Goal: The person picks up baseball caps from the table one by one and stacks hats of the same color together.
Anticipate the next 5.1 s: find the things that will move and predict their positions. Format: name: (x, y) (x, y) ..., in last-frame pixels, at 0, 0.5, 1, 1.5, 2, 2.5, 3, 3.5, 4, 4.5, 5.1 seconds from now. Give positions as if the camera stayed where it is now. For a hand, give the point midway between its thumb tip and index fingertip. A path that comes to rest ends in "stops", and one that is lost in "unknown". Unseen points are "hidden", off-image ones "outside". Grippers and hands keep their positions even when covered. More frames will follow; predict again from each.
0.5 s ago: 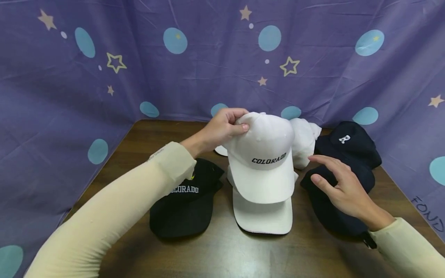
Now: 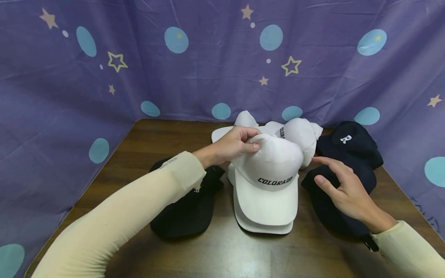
white COLORADO baseball cap: (268, 177) (266, 186) (267, 195) (267, 197) (265, 197) (265, 197) stops
left hand: (258, 146) (251, 153) (257, 156) (262, 178) (260, 178) (262, 178) (262, 175) (256, 162) (240, 152) (222, 149) (211, 160)
right hand: (309, 167) (307, 169) (307, 170) (306, 170) (305, 170) (305, 169) (306, 162) (307, 149) (310, 137) (309, 134) (307, 139)

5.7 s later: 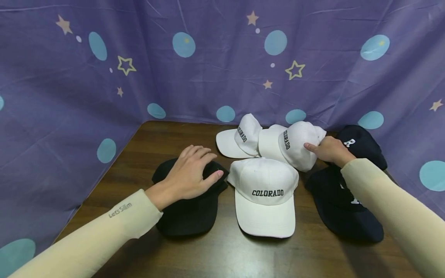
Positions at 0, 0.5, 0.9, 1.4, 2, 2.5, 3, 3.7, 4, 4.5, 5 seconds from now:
white COLORADO baseball cap: (291, 144) (291, 142) (292, 137) (303, 126) (298, 126) (290, 144) (284, 162) (272, 188) (271, 193) (271, 189) (270, 189)
right hand: (308, 144) (307, 136) (303, 124) (310, 108) (317, 105) (309, 119) (299, 136) (284, 157) (281, 162) (280, 160) (278, 159)

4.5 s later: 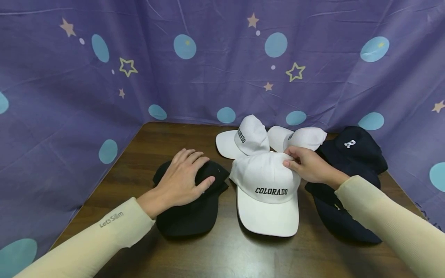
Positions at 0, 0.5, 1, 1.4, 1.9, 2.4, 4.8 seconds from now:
right hand: (278, 163) (277, 162) (283, 153) (298, 145) (314, 143) (327, 143) unknown

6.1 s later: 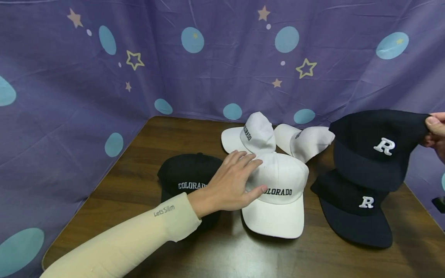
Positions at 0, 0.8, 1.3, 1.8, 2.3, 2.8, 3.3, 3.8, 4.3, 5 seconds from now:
navy baseball cap with white R: (375, 148) (377, 181) (379, 201) (353, 200) (358, 216) (359, 215) (358, 213) (355, 219) stops
right hand: (419, 121) (421, 150) (409, 160) (377, 171) (352, 182) (346, 191) (343, 190) (334, 193) (340, 183) (331, 185)

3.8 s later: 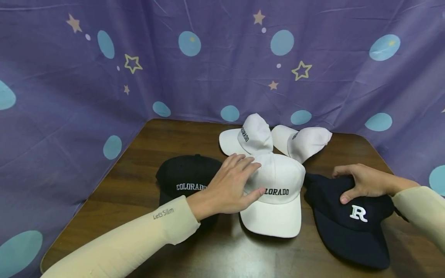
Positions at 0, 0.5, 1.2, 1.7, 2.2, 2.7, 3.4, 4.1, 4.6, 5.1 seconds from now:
left hand: (257, 178) (255, 177) (255, 177) (252, 177) (247, 175) (242, 174) (236, 174) (234, 174) stops
right hand: (331, 192) (335, 183) (327, 184) (329, 183) (331, 159) (324, 140) (318, 143) (306, 144) (305, 139) (312, 131)

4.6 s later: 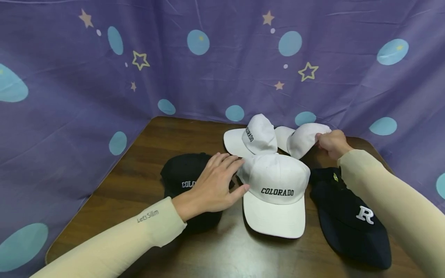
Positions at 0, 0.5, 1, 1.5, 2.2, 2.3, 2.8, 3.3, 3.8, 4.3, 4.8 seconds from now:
white COLORADO baseball cap: (303, 140) (307, 139) (320, 135) (326, 116) (317, 118) (315, 122) (298, 150) (286, 174) (277, 193) stops
right hand: (310, 140) (318, 132) (326, 118) (341, 96) (352, 94) (349, 96) (325, 119) (305, 144) (288, 158) (280, 165) (277, 163)

